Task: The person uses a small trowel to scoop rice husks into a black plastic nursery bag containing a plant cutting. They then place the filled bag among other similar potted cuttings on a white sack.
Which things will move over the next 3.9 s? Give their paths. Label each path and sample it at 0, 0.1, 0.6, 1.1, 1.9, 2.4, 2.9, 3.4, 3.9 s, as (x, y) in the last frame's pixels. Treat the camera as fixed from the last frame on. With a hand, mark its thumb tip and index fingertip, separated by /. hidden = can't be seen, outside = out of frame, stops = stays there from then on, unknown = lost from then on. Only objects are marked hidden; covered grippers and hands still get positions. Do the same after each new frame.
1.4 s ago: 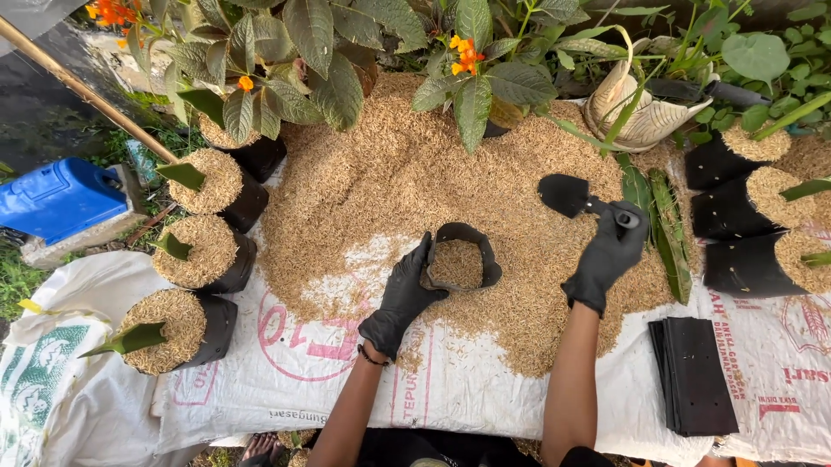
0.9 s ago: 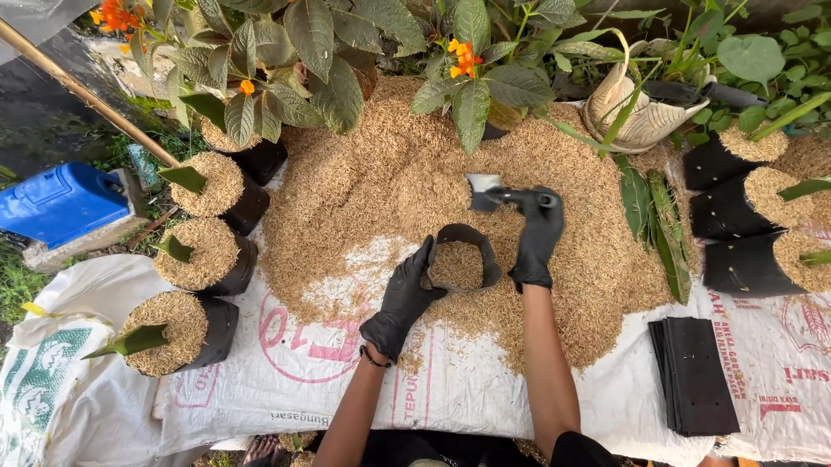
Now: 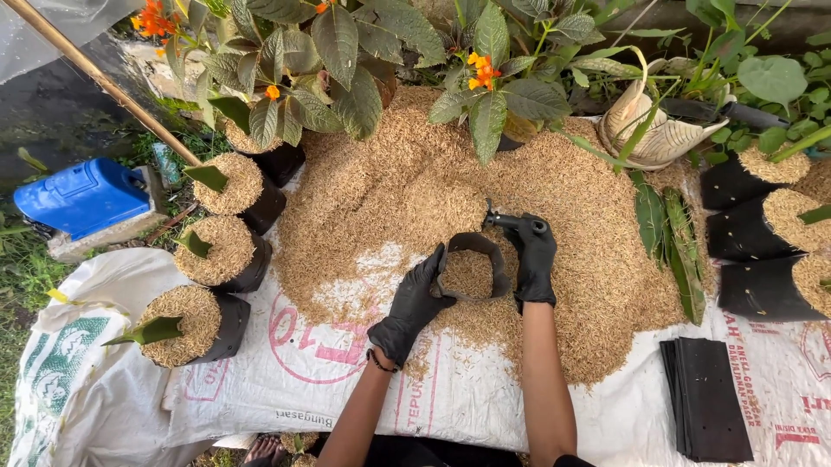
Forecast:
small black trowel: (491, 217) (496, 219) (524, 233) (527, 269) (529, 270) (522, 265) (509, 266) (515, 273) (516, 274)
left hand: (458, 301)/(444, 242) (459, 300)/(445, 242) (464, 300)/(447, 241) (451, 271)/(432, 234) (438, 268)/(433, 240) (441, 265)/(450, 264) (444, 274)/(455, 243) (446, 281)/(453, 243) (447, 282)/(449, 239)
right hand: (522, 218)/(524, 214) (530, 222)/(531, 218) (578, 237)/(572, 232) (583, 269)/(579, 261) (560, 272)/(570, 266) (541, 268)/(550, 263) (520, 273)/(525, 263) (522, 281)/(528, 270) (536, 278)/(539, 269)

